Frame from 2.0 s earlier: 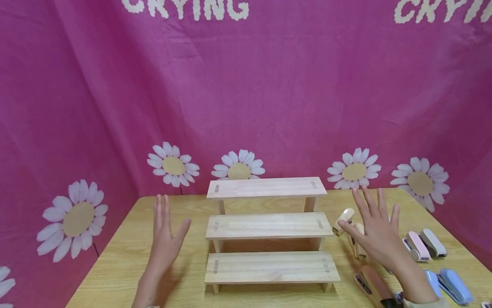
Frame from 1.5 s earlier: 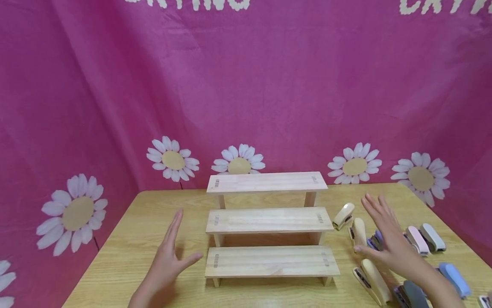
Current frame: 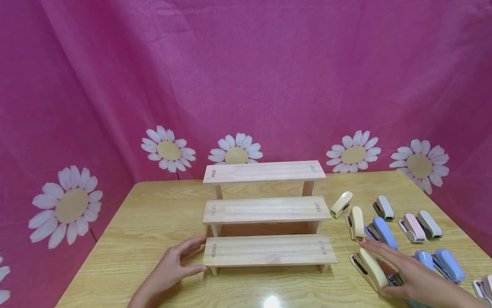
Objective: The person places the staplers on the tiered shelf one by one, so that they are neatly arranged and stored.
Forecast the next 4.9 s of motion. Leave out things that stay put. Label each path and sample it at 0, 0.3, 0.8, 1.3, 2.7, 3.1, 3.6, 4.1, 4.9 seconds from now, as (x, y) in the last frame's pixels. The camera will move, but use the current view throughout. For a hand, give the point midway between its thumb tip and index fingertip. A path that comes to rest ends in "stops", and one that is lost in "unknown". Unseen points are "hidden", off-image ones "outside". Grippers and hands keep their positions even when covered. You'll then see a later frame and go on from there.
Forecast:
cream stapler: (371, 270) (370, 271) (368, 267) (365, 253) (280, 175) (255, 169) (237, 168) (228, 168) (226, 166)
right hand: (365, 260) (364, 261) (364, 258) (362, 247) (282, 173) (259, 168) (240, 166) (231, 165) (228, 164)

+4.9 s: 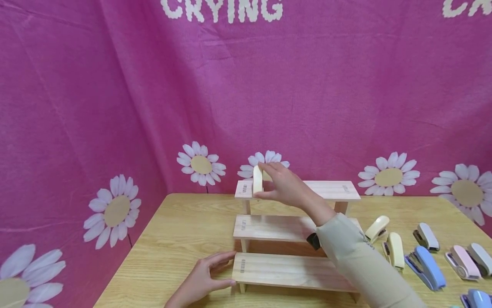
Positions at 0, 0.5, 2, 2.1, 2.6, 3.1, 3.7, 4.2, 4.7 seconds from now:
right hand: (259, 178) (275, 177) (427, 276) (433, 285) outside outside stops

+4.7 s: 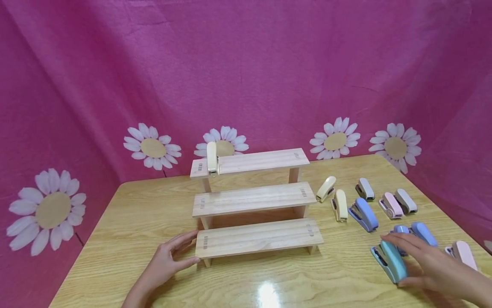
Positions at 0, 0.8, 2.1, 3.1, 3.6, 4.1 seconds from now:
turquoise stapler: (391, 261) (378, 235) (304, 165) (249, 155) (239, 156) (238, 157)
right hand: (385, 257) (376, 232) (305, 163) (251, 153) (240, 154) (238, 155)

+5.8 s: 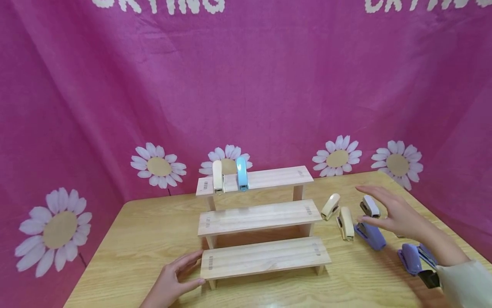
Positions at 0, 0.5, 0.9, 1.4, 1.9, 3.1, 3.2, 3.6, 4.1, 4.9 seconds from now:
periwinkle blue stapler: (371, 234) (371, 234) (371, 234) (370, 232) (371, 232) (356, 191) (351, 188) (320, 174) (285, 170) (269, 171)
right hand: (355, 202) (363, 221) (366, 227) (367, 228) (368, 228) (358, 191) (353, 187) (325, 172) (289, 168) (271, 168)

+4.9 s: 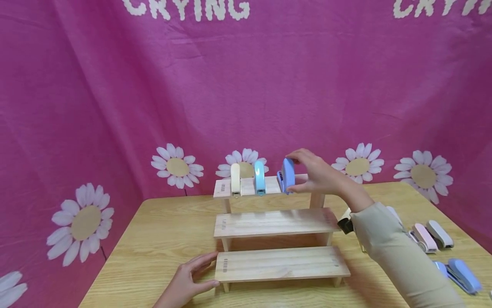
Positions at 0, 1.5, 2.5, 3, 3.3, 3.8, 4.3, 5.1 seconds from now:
cream stapler: (366, 234) (366, 234) (366, 234) (366, 234) (365, 234) (366, 235) (366, 218) (347, 179)
right hand: (289, 173) (326, 183) (359, 219) (362, 227) (361, 228) (362, 229) (364, 215) (349, 178)

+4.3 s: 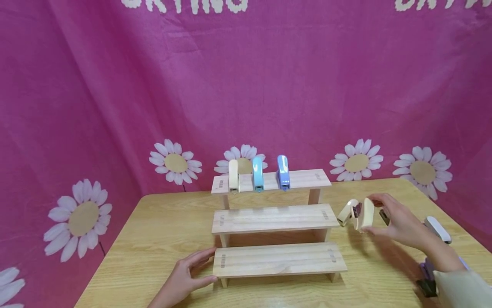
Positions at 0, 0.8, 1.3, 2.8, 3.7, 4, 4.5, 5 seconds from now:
cream stapler: (364, 215) (346, 176) (326, 169) (310, 170) stops
right hand: (362, 211) (348, 175) (330, 168) (310, 167) (344, 184) (349, 193) (348, 203) (345, 206)

